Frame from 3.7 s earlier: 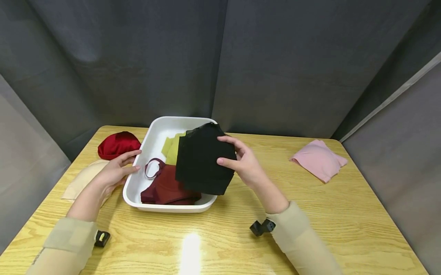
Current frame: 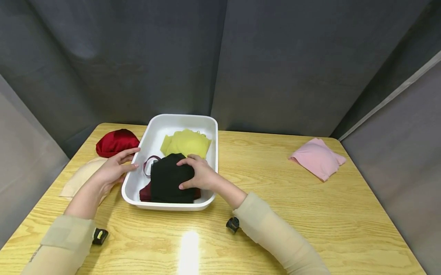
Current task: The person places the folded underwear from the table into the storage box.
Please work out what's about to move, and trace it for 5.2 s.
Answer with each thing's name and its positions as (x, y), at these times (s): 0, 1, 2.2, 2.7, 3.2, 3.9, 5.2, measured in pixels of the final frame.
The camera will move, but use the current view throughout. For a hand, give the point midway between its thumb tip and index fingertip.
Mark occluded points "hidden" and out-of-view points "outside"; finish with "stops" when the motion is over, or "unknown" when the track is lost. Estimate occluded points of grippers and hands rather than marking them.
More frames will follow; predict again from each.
right hand: (186, 174) (190, 168) (210, 152) (227, 146) (248, 142) (277, 134) (320, 132)

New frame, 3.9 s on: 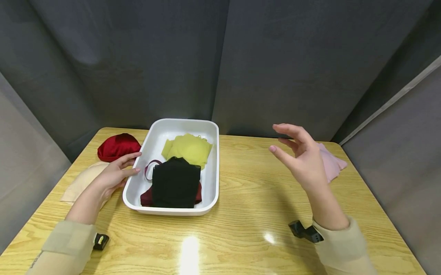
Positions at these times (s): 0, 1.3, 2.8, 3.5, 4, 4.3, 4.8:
right hand: (279, 138) (321, 136) (343, 143) (338, 150) (337, 156) stops

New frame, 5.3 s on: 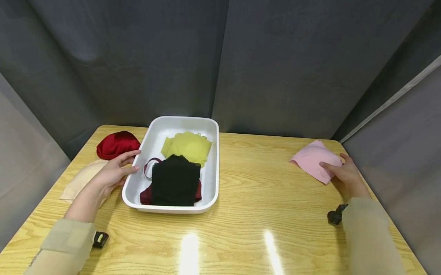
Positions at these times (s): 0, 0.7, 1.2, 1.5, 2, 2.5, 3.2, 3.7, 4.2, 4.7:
pink folded bra: (318, 160) (319, 160) (319, 160) (320, 160) (319, 159) (317, 155) (316, 146) (314, 137) (310, 130) (302, 125)
right hand: (334, 157) (331, 158) (332, 156) (332, 155) (331, 152) (331, 148) (331, 140) (331, 131) (330, 124) (324, 119)

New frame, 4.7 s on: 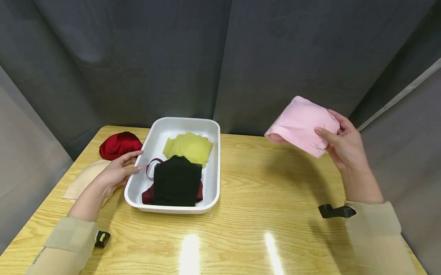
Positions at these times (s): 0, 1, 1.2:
pink folded bra: (303, 126) (278, 120) (272, 119)
right hand: (325, 121) (298, 116) (292, 115)

